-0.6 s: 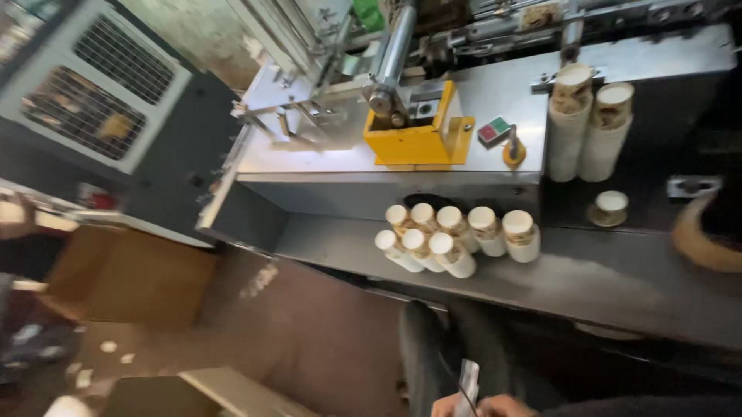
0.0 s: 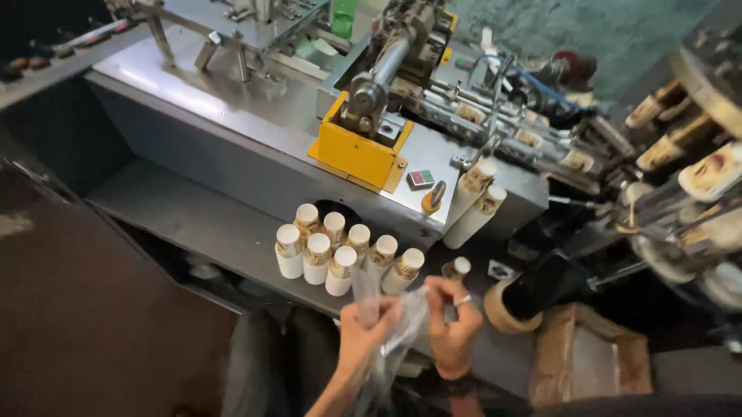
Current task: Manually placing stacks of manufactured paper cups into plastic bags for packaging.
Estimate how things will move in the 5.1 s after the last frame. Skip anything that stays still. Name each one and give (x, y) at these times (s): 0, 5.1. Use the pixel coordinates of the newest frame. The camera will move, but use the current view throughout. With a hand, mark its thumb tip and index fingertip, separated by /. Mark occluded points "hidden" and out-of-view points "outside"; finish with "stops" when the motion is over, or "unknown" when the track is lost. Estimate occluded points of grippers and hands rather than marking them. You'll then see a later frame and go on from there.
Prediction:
right hand: (419, 299)/(418, 297) (359, 416)/outside

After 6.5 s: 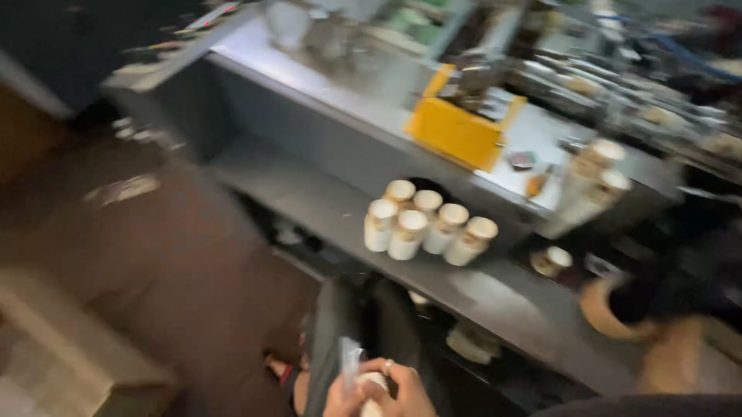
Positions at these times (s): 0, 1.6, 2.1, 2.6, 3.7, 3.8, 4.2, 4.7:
short paper cup stack: (406, 235) (406, 235) (406, 235) (406, 235) (406, 235) (406, 235) (406, 235) (419, 270)
clear plastic bag: hidden (389, 350) (396, 351) (422, 373) (394, 389) (404, 407) (411, 339) (403, 276)
left hand: (361, 394)/(371, 373) (375, 366)/(368, 354) (387, 377)/(392, 369) (376, 380)/(378, 369) (391, 401)/(392, 402) outside (411, 337)/(415, 336) (403, 281)/(405, 277)
right hand: (375, 373)/(368, 366) (410, 330)/(410, 337) (419, 358)/(415, 358) (456, 343)/(449, 338) (410, 389)/(407, 401) (410, 415)/(402, 406) (434, 331)/(433, 331) (438, 262)/(437, 254)

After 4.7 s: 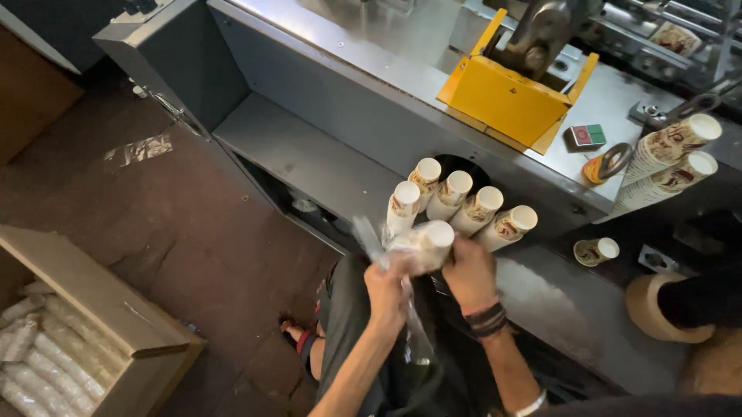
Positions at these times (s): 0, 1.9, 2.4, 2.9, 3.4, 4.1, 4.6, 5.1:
clear plastic bag: hidden (374, 349) (377, 357) (408, 351) (377, 368) (354, 361) (363, 351) (353, 165)
left hand: (404, 259)/(407, 254) (375, 373)/(370, 347) (378, 360)/(372, 344) (377, 360)/(378, 344) (379, 357)/(389, 348) (375, 360)/(373, 362) (381, 349)/(381, 348) (383, 196)/(386, 197)
right hand: (443, 240)/(443, 231) (380, 362)/(381, 359) (392, 355)/(398, 328) (447, 330)/(439, 327) (396, 348)/(389, 340) (401, 350)/(395, 370) (398, 370)/(394, 365) (435, 221)/(425, 217)

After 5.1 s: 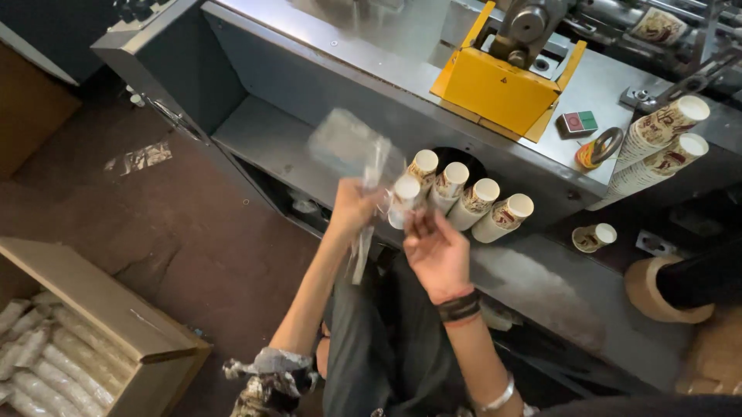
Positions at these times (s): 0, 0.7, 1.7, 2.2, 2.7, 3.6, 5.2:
short paper cup stack: (403, 202) (399, 413) hidden hidden hidden hidden hidden
short paper cup stack: (503, 219) (503, 219) (503, 219) (503, 219) (503, 219) (503, 219) (406, 383)
clear plastic bag: (357, 162) (409, 371) hidden hidden hidden hidden hidden
clear plastic bag: hidden hidden hidden (401, 379) (380, 388) hidden (406, 374)
left hand: (388, 192)/(391, 193) (414, 360)/(413, 359) (337, 402)/(341, 388) (388, 367)/(408, 383) (388, 355)/(402, 356) (419, 412)/(417, 407) unknown
right hand: (442, 214)/(432, 211) (422, 369)/(407, 370) (394, 377)/(390, 342) (408, 353)/(405, 358) (402, 351)/(392, 348) unknown

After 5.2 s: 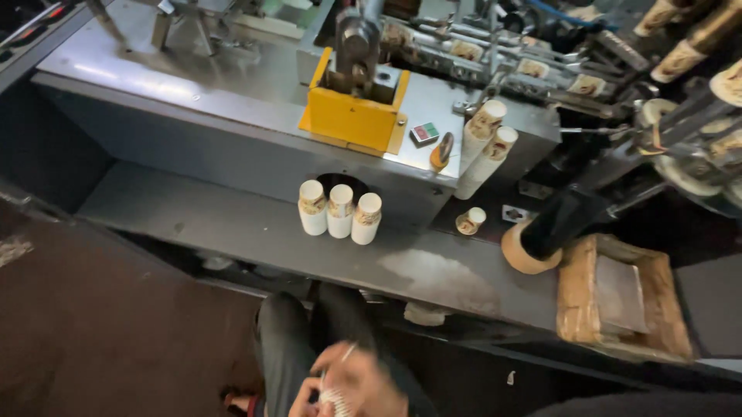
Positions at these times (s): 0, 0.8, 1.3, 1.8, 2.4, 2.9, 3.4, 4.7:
long paper cup stack: hidden outside outside (676, 221) (315, 384) (422, 318) (446, 267) (385, 219)
right hand: (336, 369)/(329, 372) (641, 205)/(633, 205) unknown

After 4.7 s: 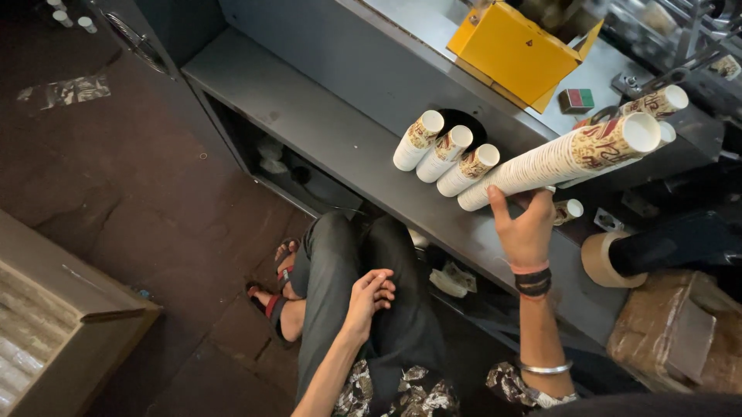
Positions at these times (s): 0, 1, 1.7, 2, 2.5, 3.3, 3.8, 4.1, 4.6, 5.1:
long paper cup stack: (556, 162) (561, 214) (550, 195) (581, 189) (622, 243) (594, 222) outside (720, 155) (670, 235) (646, 207)
tall paper cup stack: (655, 138) (655, 138) (655, 138) (655, 138) (655, 138) (655, 138) (655, 138) (655, 138) (580, 240) (561, 226)
right hand: (491, 189)/(516, 178) (527, 226)/(558, 208) (523, 208)/(549, 195) (538, 204)/(570, 187) (574, 244)/(613, 235) (553, 227)/(578, 220) (707, 153)/outside (622, 160)/(672, 157) (565, 244)/(593, 218) (548, 231)/(576, 207)

